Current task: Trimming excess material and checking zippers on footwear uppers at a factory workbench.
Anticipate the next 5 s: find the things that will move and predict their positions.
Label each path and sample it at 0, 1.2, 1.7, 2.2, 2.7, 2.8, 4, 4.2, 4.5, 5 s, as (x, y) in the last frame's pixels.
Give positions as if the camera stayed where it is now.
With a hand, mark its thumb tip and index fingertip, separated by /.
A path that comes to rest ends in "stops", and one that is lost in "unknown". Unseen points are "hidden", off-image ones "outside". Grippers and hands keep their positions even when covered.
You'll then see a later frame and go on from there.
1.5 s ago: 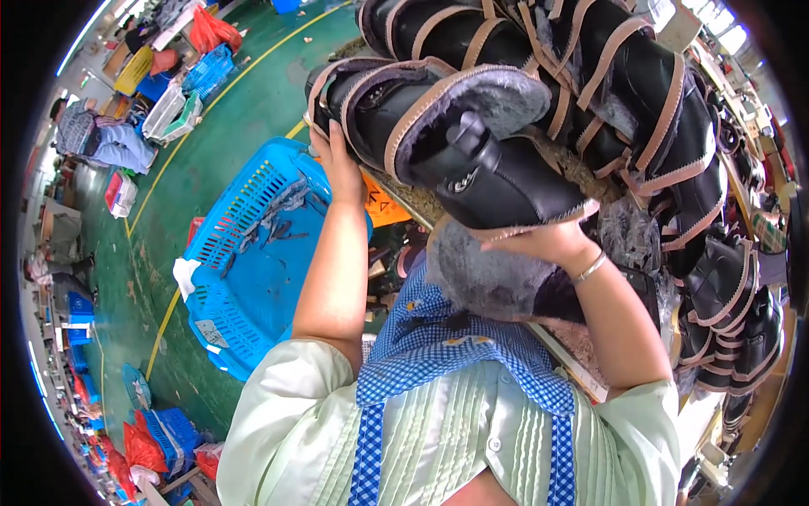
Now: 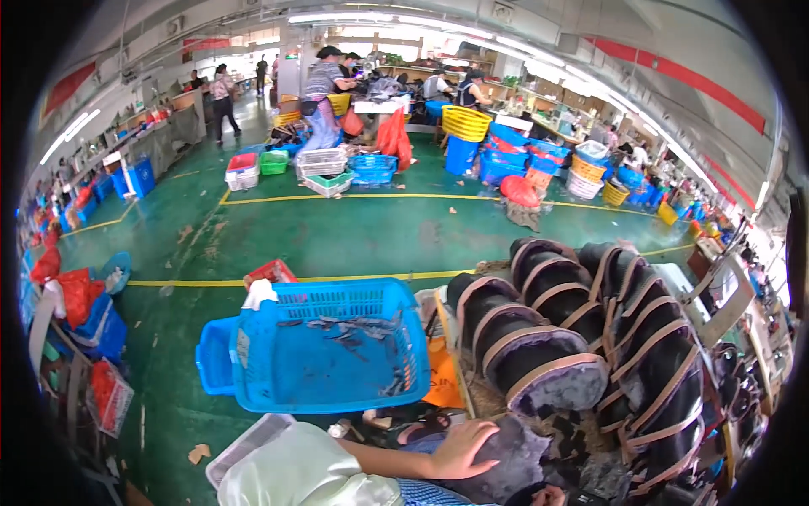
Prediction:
black zippered boot upper: (508, 460) (538, 464) (544, 462) (546, 470) (552, 462) (553, 464) stops
left hand: (495, 460)/(498, 429) (514, 491)/(518, 480) (524, 475)/(533, 461) (530, 477)/(535, 469) (519, 477)/(522, 469) (518, 476)/(521, 471) (512, 480)/(525, 472) (531, 468)/(528, 471) (526, 474)/(524, 474) (519, 490)/(529, 482)
right hand: (543, 493)/(548, 487) (543, 488)/(546, 481) (527, 473)/(531, 468) (529, 483)/(532, 481) (530, 472)/(532, 471) (535, 474)/(536, 472) (527, 485)/(543, 473) (530, 486)/(539, 479) (532, 481)/(551, 470) (537, 484)/(538, 478)

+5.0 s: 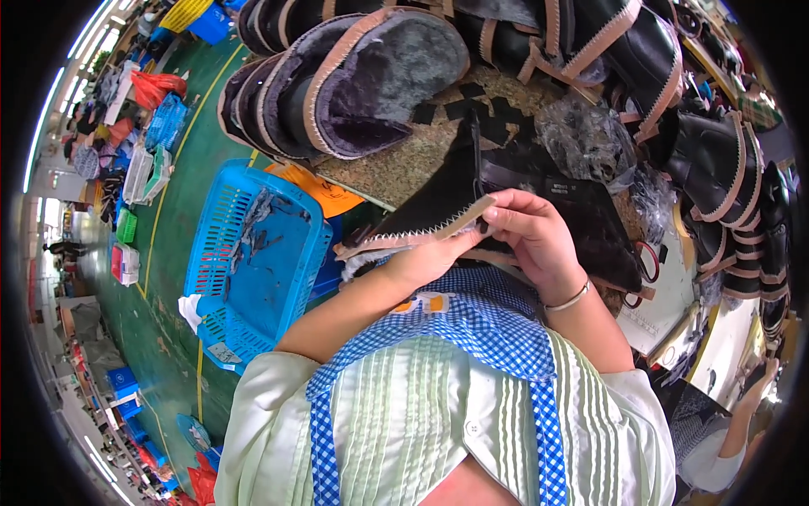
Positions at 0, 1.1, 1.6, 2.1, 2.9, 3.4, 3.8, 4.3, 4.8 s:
black zippered boot upper: (480, 180) (441, 182) (451, 189) (458, 184) (458, 177) (457, 201) (462, 218) (459, 243) (490, 228)
left hand: (478, 231)/(486, 208) (465, 219)/(476, 207) (470, 215)/(477, 197) (487, 227)/(490, 203) (489, 222)/(492, 203) (458, 224)/(490, 211) (482, 206)/(531, 212) (473, 199)/(507, 200) (375, 392)/(424, 361)
right hand: (488, 210)/(485, 200) (518, 228)/(496, 199) (520, 234)/(508, 230) (514, 215)/(507, 200) (509, 226)/(507, 211) (523, 252)/(518, 233) (526, 204)/(530, 190) (549, 173)/(556, 170) (570, 222)/(578, 197)

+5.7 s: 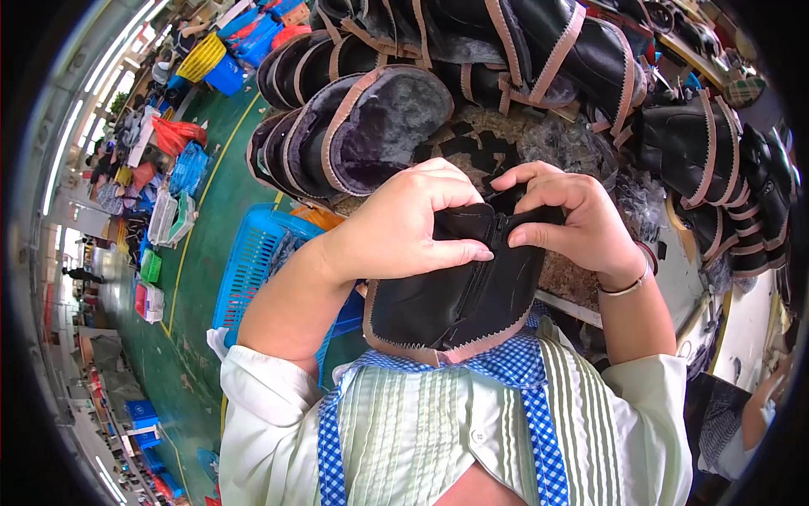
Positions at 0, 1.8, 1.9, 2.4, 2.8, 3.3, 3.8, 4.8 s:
black zippered boot upper: (455, 285) (470, 169) (479, 175) (471, 279) (444, 274) (432, 281) (434, 300) (500, 319)
red-handled scissors: (646, 257) (646, 257) (646, 257) (646, 257) (615, 250) (624, 274) (552, 256) hidden
left hand: (476, 261)/(475, 225) (468, 154)/(443, 95) (466, 143)/(427, 106) (472, 233)/(484, 196) (401, 197)/(424, 224) (420, 254)/(450, 207) (443, 266)/(476, 221) (571, 283)/(586, 162)
right hand: (513, 245)/(519, 220) (563, 175)/(574, 140) (529, 209)/(524, 197) (527, 211)/(526, 192) (631, 268)/(632, 242) (602, 286)/(634, 258) (553, 297)/(573, 242) (616, 264)/(541, 240)

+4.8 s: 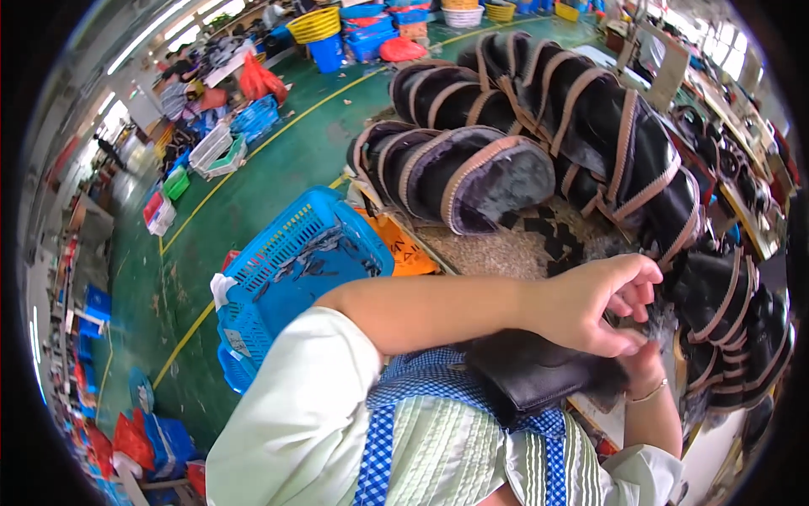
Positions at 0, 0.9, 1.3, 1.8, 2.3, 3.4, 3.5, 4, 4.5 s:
black fur-lined boot upper: (496, 183) (495, 182) (437, 218) (338, 269) (341, 270) hidden hidden hidden hidden
black zippered boot upper: (544, 369) (524, 218) (454, 255) (365, 250) (366, 254) hidden hidden hidden hidden
short stack of nested black boot uppers: (404, 167) (412, 169) (352, 205) (306, 307) (314, 299) (292, 318) stops
thick stack of nested black boot uppers: (588, 114) (588, 114) (588, 114) (588, 114) (588, 114) (572, 96) (572, 78) (270, 213) (311, 241)
left hand: (616, 350)/(649, 275) (372, 155)/(355, 154) (292, 232)/(288, 225) (283, 323)/(284, 329) (284, 273)/(271, 274) (515, 83)/(522, 82) (511, 62)/(520, 57) (240, 237)/(245, 224) (287, 304)/(293, 298)
right hand: (641, 349)/(591, 320) (467, 232)/(476, 239) (427, 246)/(406, 242) (346, 307)/(347, 292) (445, 265)/(450, 222) (594, 185)/(612, 146) (599, 214)/(607, 157) (334, 241)/(319, 216) (341, 265)/(346, 239)

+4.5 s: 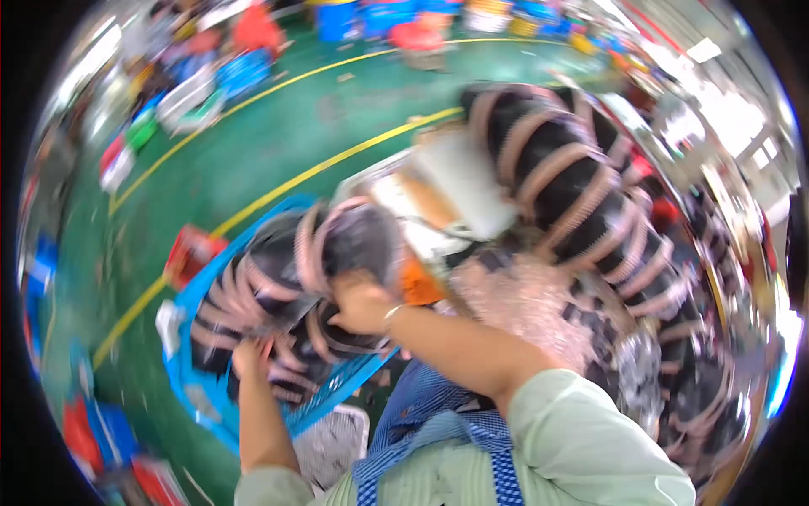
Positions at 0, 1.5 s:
thick stack of nested black boot uppers: (288, 272) (279, 300)
left hand: (247, 337)/(254, 328) (480, 113)/(486, 105)
right hand: (334, 323)/(340, 287) (635, 287)/(637, 280)

